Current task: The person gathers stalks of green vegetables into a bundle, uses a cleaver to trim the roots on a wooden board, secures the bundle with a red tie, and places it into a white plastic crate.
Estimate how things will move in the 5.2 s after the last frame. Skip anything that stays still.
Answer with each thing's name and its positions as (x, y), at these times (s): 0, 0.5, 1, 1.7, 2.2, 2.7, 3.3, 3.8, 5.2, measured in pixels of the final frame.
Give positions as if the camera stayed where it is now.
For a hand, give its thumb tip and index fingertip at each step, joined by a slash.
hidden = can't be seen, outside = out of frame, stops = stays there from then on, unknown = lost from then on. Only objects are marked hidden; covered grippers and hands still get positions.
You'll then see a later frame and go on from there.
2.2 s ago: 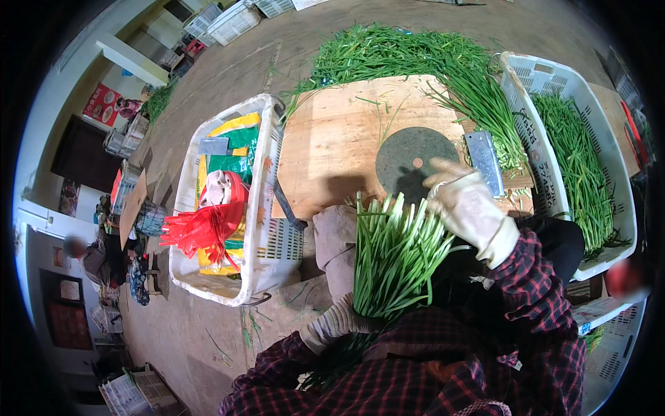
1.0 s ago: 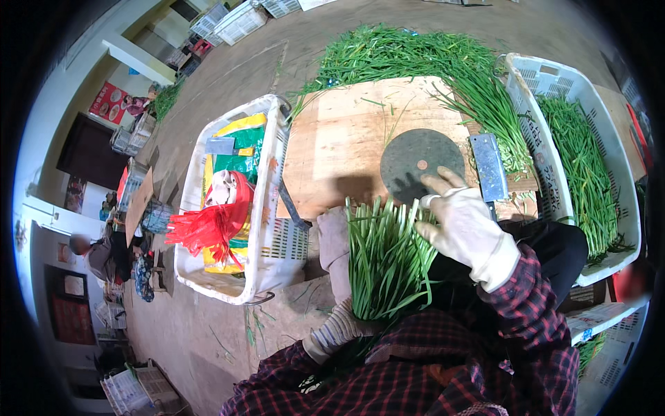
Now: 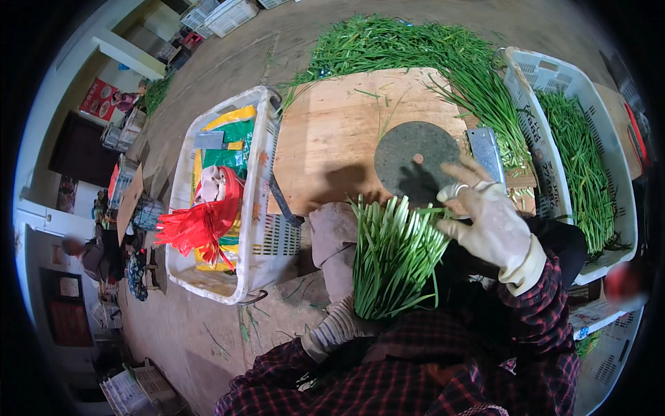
bunch of green chives: (391, 270) (396, 271) (392, 277) (389, 281) (383, 259) (395, 256) (411, 270) (383, 256) (385, 258)
left hand: (370, 285)/(390, 291) (375, 288)/(390, 289) (368, 283)/(391, 288) (379, 290)/(393, 288) (386, 295)/(390, 276) (390, 278)/(398, 264) (389, 293)/(397, 282) (375, 311)/(385, 279) (372, 320)/(386, 278)
right hand: (447, 211)/(454, 191) (481, 197)/(481, 187) (420, 245)/(429, 216) (418, 257)/(415, 237) (428, 269)/(435, 261) (438, 229)/(436, 212) (447, 207)/(454, 204) (475, 256)/(473, 245) (429, 231)/(437, 210)

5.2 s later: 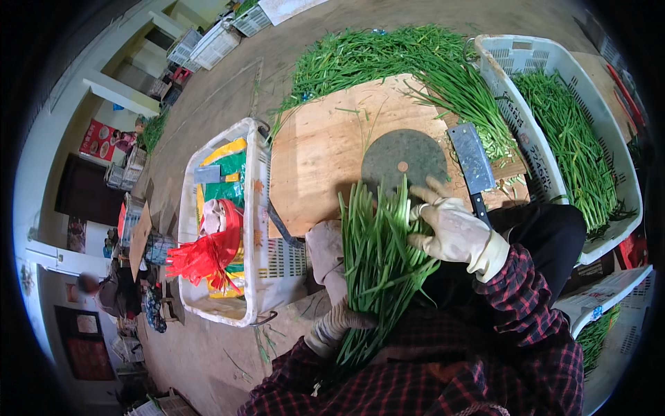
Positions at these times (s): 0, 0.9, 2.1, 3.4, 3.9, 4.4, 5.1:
bunch of green chives: (378, 270) (412, 283) (357, 260) (413, 274) (412, 295) (425, 245) (432, 245)
left hand: (373, 331)/(383, 290) (390, 342)/(408, 291) (360, 322)/(367, 286) (396, 321)/(402, 253) (428, 271)/(426, 243) (440, 311)/(441, 276) (427, 297)/(440, 286)
right hand: (412, 239)/(418, 218) (451, 269)/(442, 255) (448, 267)/(441, 235) (462, 236)/(435, 199) (442, 213)/(429, 207) (434, 218)/(429, 219) (435, 215)/(431, 217)

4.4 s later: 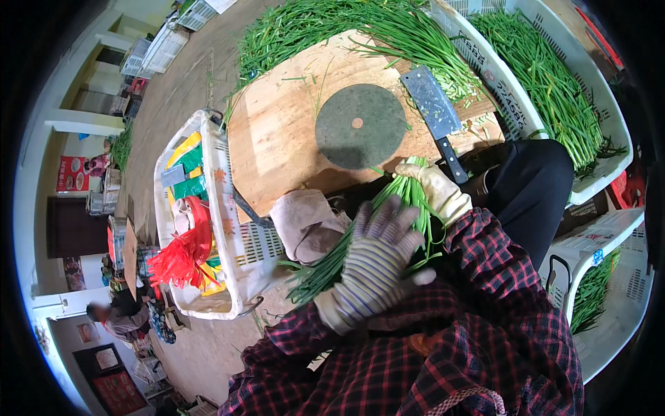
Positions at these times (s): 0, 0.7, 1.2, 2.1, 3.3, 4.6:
bunch of green chives: (393, 200) (400, 199) (384, 226) (285, 70) hidden (391, 238)
left hand: (420, 269)/(414, 231) (402, 255)/(415, 242) (361, 282)/(362, 271) (381, 170)/(196, 68) (177, 262)/(169, 249) (289, 146)/(284, 140)
right hand: (399, 168)/(394, 170) (400, 165)/(396, 169) (407, 161)/(407, 156) outside unknown

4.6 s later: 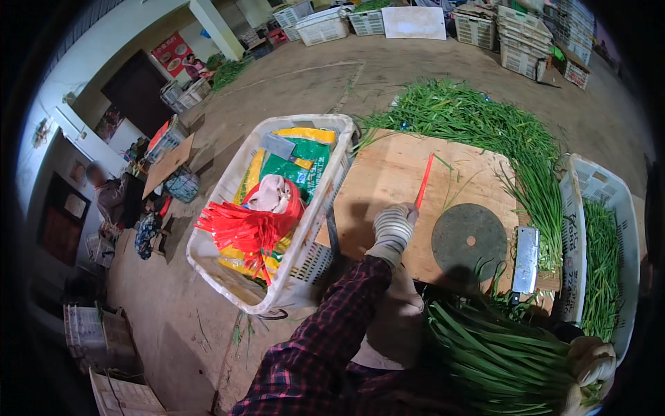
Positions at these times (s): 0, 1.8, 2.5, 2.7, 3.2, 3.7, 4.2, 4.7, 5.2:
bunch of green chives: (504, 359) (533, 178) (504, 167) (453, 189) (318, 225) (377, 173) (386, 184) (378, 195) (418, 193)
red tie strip: (424, 183) (397, 188) (397, 188) (397, 188) (389, 181) (448, 167) stops
left hand: (413, 217)/(411, 208) (511, 263)/(514, 224) (495, 222)/(496, 192) (461, 227)/(472, 210) (285, 217)/(302, 194) (358, 155)/(372, 151) (395, 184)/(401, 179) (423, 228)/(417, 172) (420, 214)/(414, 179)
right hand: (566, 374)/(577, 376) (520, 228)/(534, 199) (494, 199)/(478, 189) (450, 207)/(448, 189) (360, 211)/(364, 196) (466, 215)/(474, 194) (434, 193)/(426, 172) (433, 199)/(423, 178) (425, 257)/(425, 239)

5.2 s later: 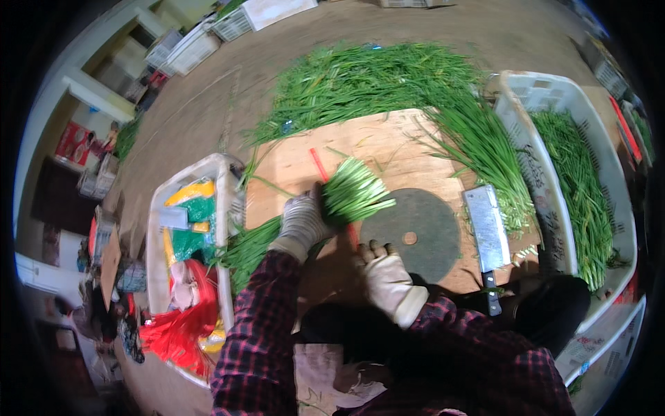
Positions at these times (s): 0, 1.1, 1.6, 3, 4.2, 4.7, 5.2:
bunch of green chives: (327, 206) (329, 215) (322, 226) (293, 249) (297, 221) (297, 223) (293, 226)
smaller bunch of green chives: (488, 156) (481, 141) (485, 135) (281, 213) hidden hidden hidden
left hand: (341, 225)/(318, 187) (349, 258)/(340, 206) (490, 233)/(497, 230) (342, 179)/(328, 168) (360, 226)/(336, 178) (364, 231)/(333, 177) (358, 239)/(332, 184)
right hand: (366, 274)/(358, 253) (513, 185)/(518, 162) (520, 179)/(517, 179) (401, 213)/(391, 163) (383, 158)/(381, 155) (369, 195)/(377, 182) (388, 176)/(390, 168)

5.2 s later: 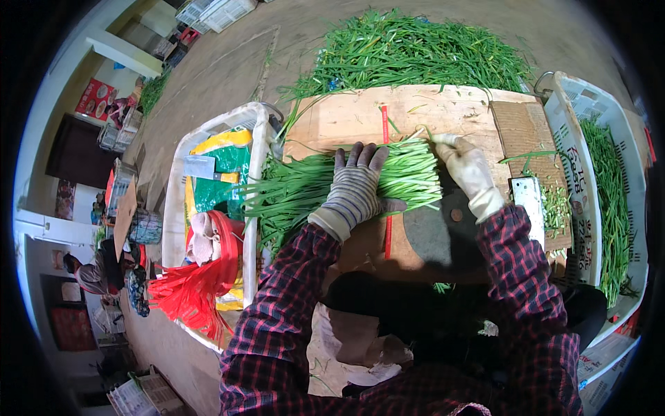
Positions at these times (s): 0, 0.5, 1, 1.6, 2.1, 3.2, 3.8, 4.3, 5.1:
bunch of green chives: (332, 185) (334, 184) (327, 191) (337, 188) (341, 186) (338, 179) (337, 180) (353, 180) (332, 198)
red tie strip: (389, 218) (387, 135) (386, 166) (386, 143) (388, 139) (369, 169) (375, 147) (397, 144) (391, 190)
left hand: (400, 209)/(381, 147) (376, 208)/(382, 145) (391, 192)/(380, 149) (400, 196)/(385, 151) (401, 194)/(386, 151) (383, 203)/(381, 153) (386, 200)/(380, 154) (396, 193)/(385, 145) (401, 213)/(391, 174)
right hand: (441, 148)/(443, 141) (393, 237)/(392, 233) (388, 154)/(398, 155) (419, 138)/(423, 139) (491, 70)/(493, 76) (395, 148)/(395, 145) (373, 136)/(379, 132) (384, 130)/(388, 130) (416, 169)/(413, 155)

